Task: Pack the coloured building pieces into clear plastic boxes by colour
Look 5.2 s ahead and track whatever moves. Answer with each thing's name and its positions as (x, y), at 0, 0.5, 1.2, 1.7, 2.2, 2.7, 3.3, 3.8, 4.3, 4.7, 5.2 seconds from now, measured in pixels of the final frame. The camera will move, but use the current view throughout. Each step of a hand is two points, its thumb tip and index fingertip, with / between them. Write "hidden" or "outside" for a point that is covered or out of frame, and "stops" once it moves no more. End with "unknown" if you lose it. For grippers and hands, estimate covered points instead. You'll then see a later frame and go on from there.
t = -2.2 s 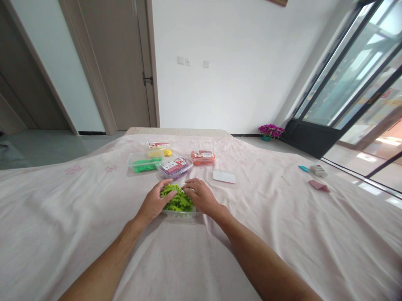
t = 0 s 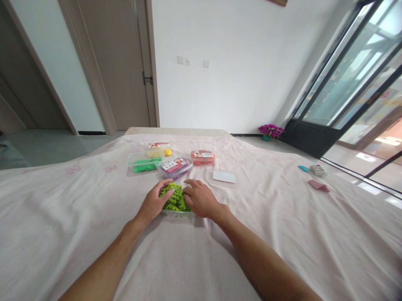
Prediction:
clear plastic lid with white label: (224, 176) (224, 176) (224, 176) (224, 176) (223, 175) (223, 175) (222, 175) (221, 171) (223, 170) (225, 177) (222, 207)
left hand: (173, 189)/(173, 181) (173, 189)/(173, 181) (172, 189)/(173, 181) (176, 193)/(174, 181) (166, 190)/(170, 183) (176, 196)/(181, 188) (168, 190)/(176, 183) (167, 190)/(173, 187) (166, 189)/(173, 187) (165, 188)/(171, 187) (163, 187)/(169, 183)
right hand: (186, 195)/(184, 197) (186, 195)/(178, 184) (185, 203)/(179, 185) (185, 189)/(180, 186) (214, 181)/(219, 169) (216, 183)/(221, 176) (228, 184)/(223, 176) (232, 182)/(225, 179) (231, 181)/(225, 179) (224, 181)/(217, 174) (224, 169)/(218, 156)

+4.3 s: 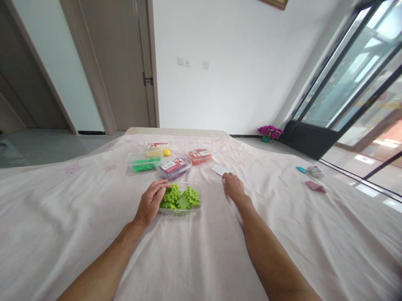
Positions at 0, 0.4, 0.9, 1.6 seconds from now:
clear plastic lid with white label: (221, 171) (223, 177) (219, 207) (219, 221)
right hand: (229, 181)/(223, 179) (222, 181)/(215, 174) (222, 169)/(216, 156) (218, 200)/(217, 195)

